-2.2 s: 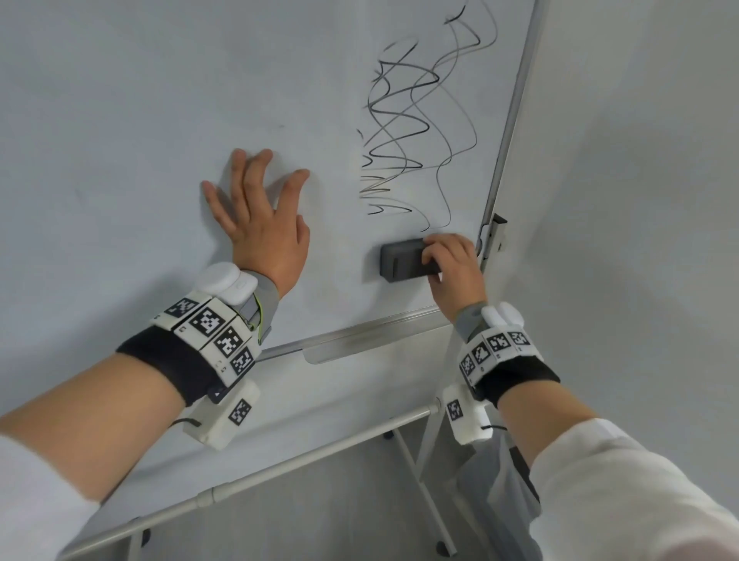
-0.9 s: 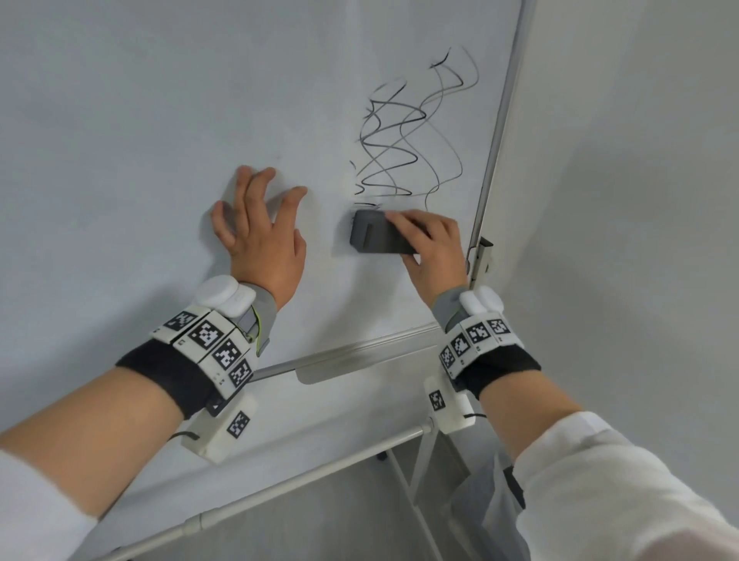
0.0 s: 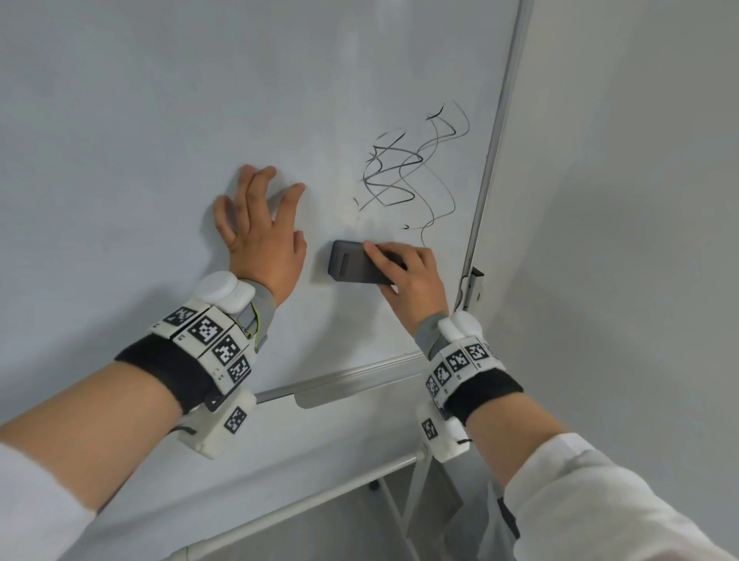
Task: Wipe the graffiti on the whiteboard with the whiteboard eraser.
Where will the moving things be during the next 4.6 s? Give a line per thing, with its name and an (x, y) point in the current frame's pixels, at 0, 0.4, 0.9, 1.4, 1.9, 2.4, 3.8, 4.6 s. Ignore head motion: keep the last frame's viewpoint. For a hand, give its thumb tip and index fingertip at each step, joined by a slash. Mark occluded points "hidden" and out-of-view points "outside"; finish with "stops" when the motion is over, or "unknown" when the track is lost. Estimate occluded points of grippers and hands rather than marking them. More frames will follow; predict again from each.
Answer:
dark gray whiteboard eraser: (365, 263) (400, 170) (379, 192) (355, 217) (373, 168) (375, 150) (440, 162) (408, 204)
left hand: (291, 233)/(295, 187) (294, 225)/(294, 177) (294, 226)/(293, 179) (295, 225)/(293, 179) (298, 220)/(292, 171) (307, 191)/(297, 135) (305, 186)/(292, 129) (306, 192)/(294, 134)
right hand: (387, 282)/(371, 242) (409, 205)/(416, 151) (387, 221)/(394, 164) (362, 249)/(370, 194) (376, 198)/(397, 137) (381, 179)/(405, 118) (429, 190)/(467, 144) (411, 231)/(435, 183)

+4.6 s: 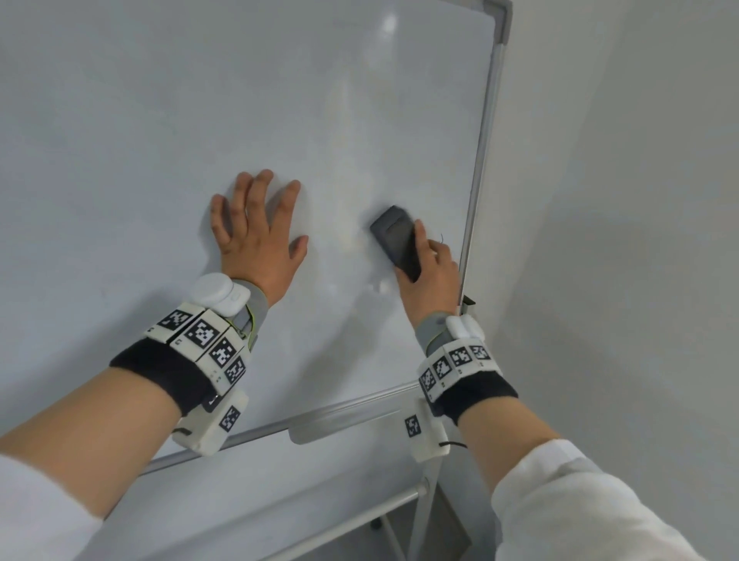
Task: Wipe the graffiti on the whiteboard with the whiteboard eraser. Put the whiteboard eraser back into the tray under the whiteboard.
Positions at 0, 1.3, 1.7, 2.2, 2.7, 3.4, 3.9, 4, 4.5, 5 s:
dark gray whiteboard eraser: (400, 242) (419, 294) (401, 322) (406, 274) (365, 338) (374, 358) (405, 405) (414, 412) (391, 459) (390, 506)
left hand: (300, 235)/(288, 182) (300, 262)/(293, 212) (295, 275)/(294, 225) (291, 288)/(294, 240) (283, 329)/(289, 282) (278, 396)/(300, 354) (296, 450)/(327, 407) (301, 457)/(333, 414) (312, 466)/(341, 423) (316, 517)/(343, 467)
right hand: (403, 267)/(425, 221) (420, 316)/(431, 280) (405, 342)/(415, 306) (410, 300)/(420, 259) (377, 361)/(374, 321) (376, 388)/(384, 341) (398, 438)/(417, 388) (404, 445)/(426, 393) (390, 502)/(397, 436) (398, 547)/(381, 478)

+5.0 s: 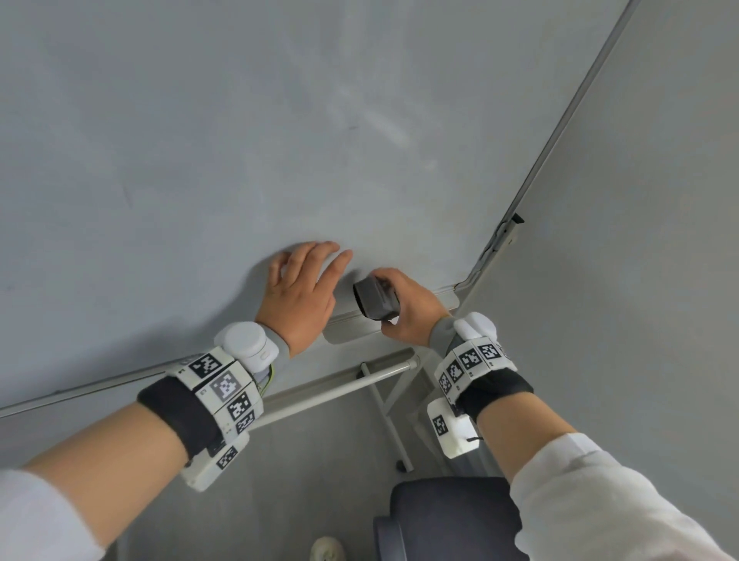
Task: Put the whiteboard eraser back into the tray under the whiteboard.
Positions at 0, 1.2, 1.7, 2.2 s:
dark gray whiteboard eraser: (376, 297) (380, 313) stops
left hand: (319, 286)/(341, 251) (329, 323)/(348, 308) (335, 326)/(351, 309) (325, 327)/(344, 310)
right hand: (381, 324)/(370, 278) (391, 326)/(407, 305) (392, 329)/(409, 314) (401, 326)/(411, 306)

